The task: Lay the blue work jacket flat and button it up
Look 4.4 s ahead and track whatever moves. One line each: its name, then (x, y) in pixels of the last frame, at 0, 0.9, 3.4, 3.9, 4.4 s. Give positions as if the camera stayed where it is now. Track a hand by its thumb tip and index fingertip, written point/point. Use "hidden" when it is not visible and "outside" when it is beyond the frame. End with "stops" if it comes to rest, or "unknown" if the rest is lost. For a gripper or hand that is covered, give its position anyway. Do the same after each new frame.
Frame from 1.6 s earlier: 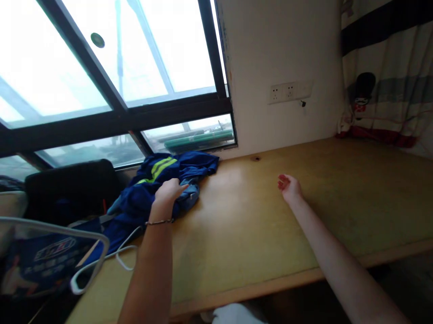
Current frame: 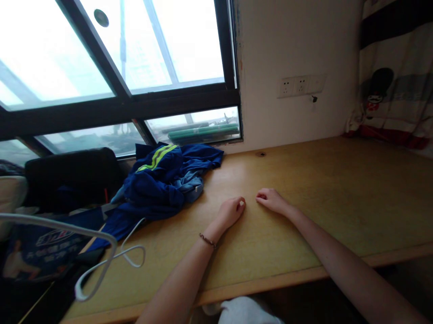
dark blue work jacket with reflective stripes: (159, 182) (159, 182) (320, 225) (278, 222) (274, 218)
left hand: (243, 205)/(245, 203) (221, 186)/(221, 182) (174, 146)/(164, 129) (213, 184)/(211, 176) (241, 203)/(241, 201)

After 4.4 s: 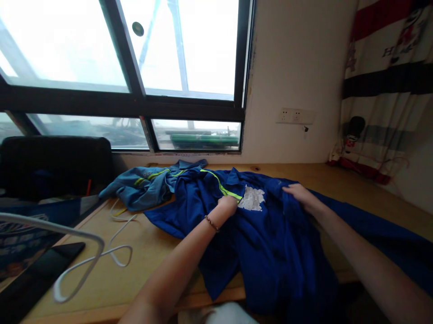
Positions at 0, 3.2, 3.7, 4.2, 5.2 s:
dark blue work jacket with reflective stripes: (264, 229) (256, 250) (263, 254) (263, 257) (243, 243)
right hand: (281, 184)/(279, 189) (349, 254)/(354, 243) unknown

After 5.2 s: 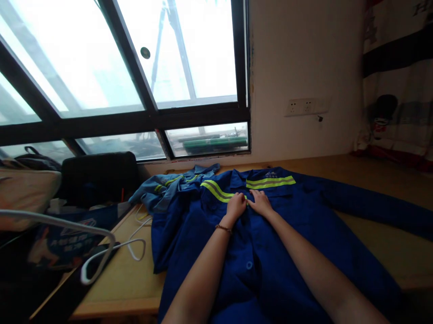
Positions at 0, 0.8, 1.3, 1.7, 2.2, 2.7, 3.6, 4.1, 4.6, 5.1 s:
left hand: (245, 200)/(246, 201) (244, 197)/(243, 199) (248, 198)/(245, 198) (250, 198)/(247, 197) (250, 194)/(246, 194) (249, 192)/(245, 192) (248, 192)/(247, 192) (250, 192)/(248, 194) (245, 192)/(242, 192) (245, 193)/(240, 189)
right hand: (249, 200)/(250, 191) (254, 200)/(255, 199) (252, 193)/(253, 195) (253, 201)/(253, 197) (251, 193)/(250, 195) (254, 192)/(251, 192) (251, 192)/(250, 191) (251, 195)/(250, 198) (248, 196)/(249, 191) (247, 197)/(246, 187)

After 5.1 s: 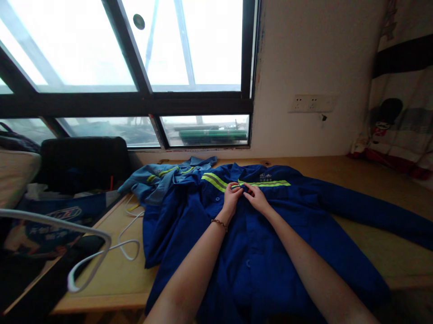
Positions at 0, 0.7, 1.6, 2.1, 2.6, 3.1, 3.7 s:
left hand: (244, 189)/(238, 185) (244, 187)/(241, 180) (251, 211)/(248, 211) (249, 208)/(246, 207) (249, 207)/(247, 209) (246, 208)/(243, 208) (249, 213)/(247, 205)
right hand: (246, 194)/(245, 184) (258, 211)/(251, 209) (262, 206)/(255, 202) (258, 205)/(252, 205) (249, 209)/(250, 210) (248, 210)/(251, 211) (250, 205)/(254, 214)

